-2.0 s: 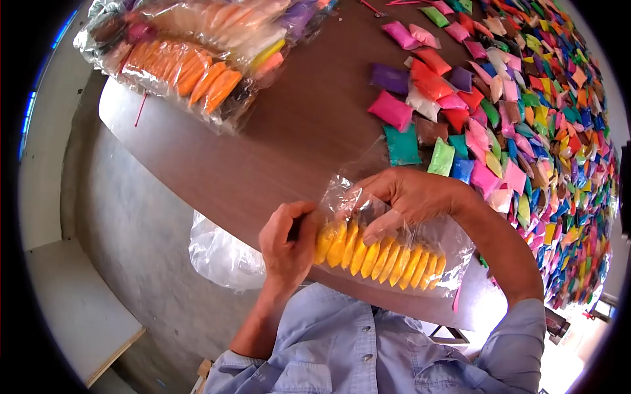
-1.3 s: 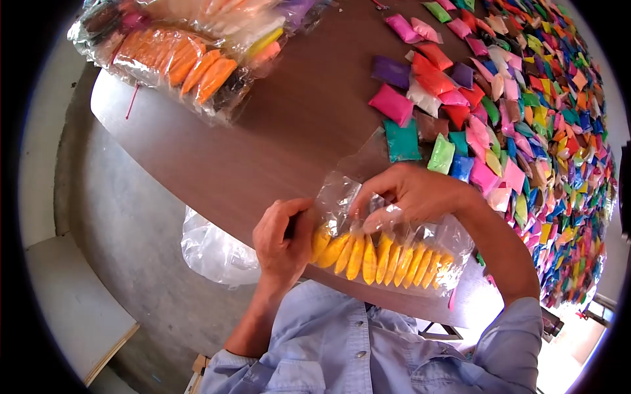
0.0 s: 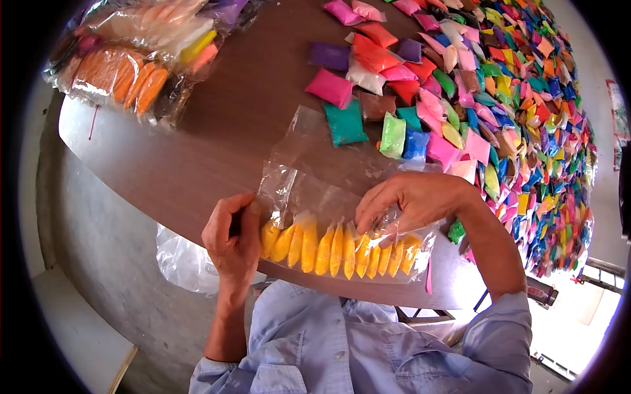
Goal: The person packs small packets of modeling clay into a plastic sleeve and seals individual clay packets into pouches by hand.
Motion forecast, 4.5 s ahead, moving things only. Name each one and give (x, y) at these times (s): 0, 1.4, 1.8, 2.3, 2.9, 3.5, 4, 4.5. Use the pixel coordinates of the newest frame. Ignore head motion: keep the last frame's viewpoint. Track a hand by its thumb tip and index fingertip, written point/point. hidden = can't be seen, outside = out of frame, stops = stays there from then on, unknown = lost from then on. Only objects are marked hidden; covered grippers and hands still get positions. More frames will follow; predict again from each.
clear sleeve of yellow clay packets: (337, 244) (338, 254) (343, 252) (347, 259) (357, 260) (348, 264) (337, 280) (333, 279)
left hand: (250, 203)/(250, 201) (247, 205)/(248, 202) (248, 207)/(249, 201) (260, 241)/(251, 223) (313, 268)/(329, 229) (316, 271)/(321, 239) (317, 287)/(305, 243) (251, 225)/(242, 203)
right hand: (383, 245)/(364, 234) (393, 217)/(389, 227) (444, 240)/(447, 220) (362, 290)/(379, 264) (364, 278)/(388, 257) (355, 282)/(378, 253) (348, 296)/(361, 272) (350, 296)/(361, 271)

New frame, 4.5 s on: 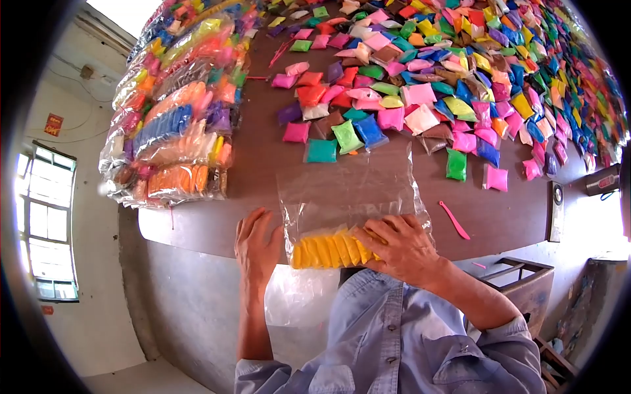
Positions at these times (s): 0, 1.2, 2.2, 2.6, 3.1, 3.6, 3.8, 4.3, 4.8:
clear sleeve of yellow clay packets: (343, 246) (345, 235) (337, 212) (339, 202) (341, 199) (335, 204) (325, 210) (321, 221) (324, 229)
left hand: (279, 228)/(269, 216) (332, 243)/(323, 227) (316, 195)/(310, 194) (303, 168)/(296, 171) (300, 166)/(292, 171) (296, 195)/(293, 195) (292, 201)/(291, 199) (310, 242)/(291, 217) (307, 253)/(288, 225)
right hand: (371, 261)/(359, 231) (354, 249)/(360, 223) (352, 218)/(369, 197) (347, 194)/(369, 177) (347, 191)/(369, 157) (348, 193)/(357, 177) (348, 197)/(351, 188) (354, 220)/(353, 196) (371, 233)/(354, 205)

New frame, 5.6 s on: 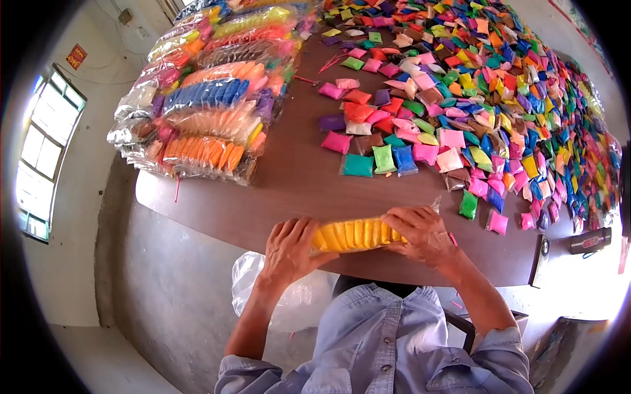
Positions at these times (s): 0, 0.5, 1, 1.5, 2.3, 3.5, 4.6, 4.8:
clear sleeve of yellow clay packets: (361, 234) (386, 203) (301, 171) (179, 142) (198, 145) stops
left hand: (334, 254)/(318, 222) (320, 254)/(294, 219) (223, 247)/(216, 241) (224, 213)/(216, 207) (222, 215)/(217, 208) (218, 213)/(213, 207) (220, 216)/(218, 210) (220, 216)/(218, 209)
right hand: (391, 247)/(387, 220) (415, 229)/(420, 197) (340, 197)/(337, 159) (187, 150)/(188, 125) (216, 180)/(204, 154) (488, 253)/(491, 249) stops

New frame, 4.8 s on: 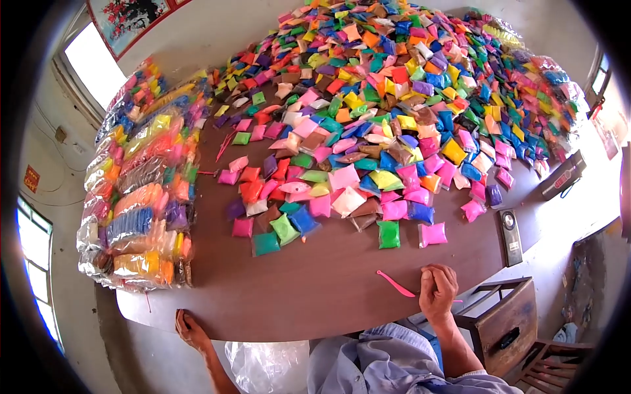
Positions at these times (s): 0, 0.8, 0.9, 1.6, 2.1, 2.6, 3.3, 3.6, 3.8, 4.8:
red clay packet: (252, 191) (252, 191) (252, 191) (252, 191) (252, 191) (252, 191) (252, 191) (252, 191) (254, 189) (346, 295)
left hand: (185, 316)/(181, 311) (184, 317)/(180, 311) (184, 317)/(180, 311) (183, 316)/(180, 311) (183, 316)/(180, 311) (185, 317)/(181, 311) (220, 292)/(212, 286) (252, 206)/(243, 196) (254, 199)/(248, 190) (330, 302)/(340, 311)
right hand: (427, 273)/(428, 272) (427, 272)/(428, 272) (426, 272)/(427, 272) (426, 272)/(427, 271) (426, 273)/(426, 271) (426, 272)/(426, 271) (425, 272)/(424, 268) (425, 272)/(425, 269) (426, 272)/(426, 270) (384, 293)/(383, 287)

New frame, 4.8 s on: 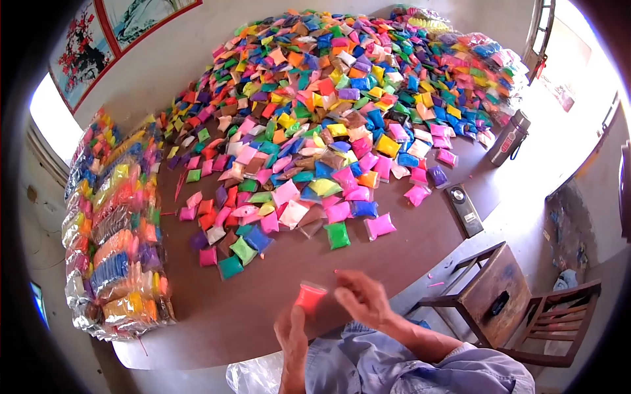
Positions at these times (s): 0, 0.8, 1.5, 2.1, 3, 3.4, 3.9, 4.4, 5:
left hand: (294, 306)/(307, 313) (302, 304)/(308, 309) (299, 301)/(306, 302) (313, 302)/(311, 292) (310, 302)/(310, 303) (308, 302)/(308, 299) (300, 302)/(300, 306) (310, 304)/(309, 306) (316, 305)/(315, 308)
right hand: (340, 287)/(339, 283) (315, 301)/(316, 294) (317, 301)/(318, 296) (317, 296)/(315, 290) (317, 298)/(315, 292) (319, 298)/(315, 297) (310, 299)/(310, 298) (318, 291)/(321, 297) (322, 288)/(325, 294)

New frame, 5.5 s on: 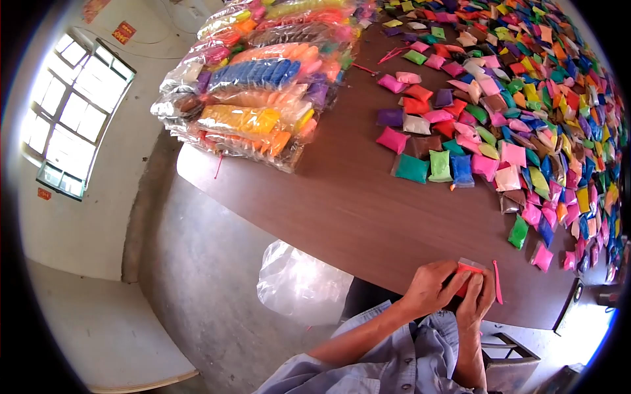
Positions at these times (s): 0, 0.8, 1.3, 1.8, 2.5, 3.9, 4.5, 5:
left hand: (466, 274)/(457, 274) (463, 270)/(456, 272) (468, 275)/(466, 269) (468, 276)/(457, 279) (467, 272)/(461, 274) (462, 272)/(460, 270) (360, 281)/(364, 283) (359, 286)/(356, 282)
right hand: (478, 275)/(472, 274) (472, 273)/(466, 269) (474, 272)/(468, 275) (481, 272)/(474, 268) (472, 278)/(475, 267) (471, 276)/(473, 273) (473, 275)/(472, 275) (479, 262)/(479, 252)

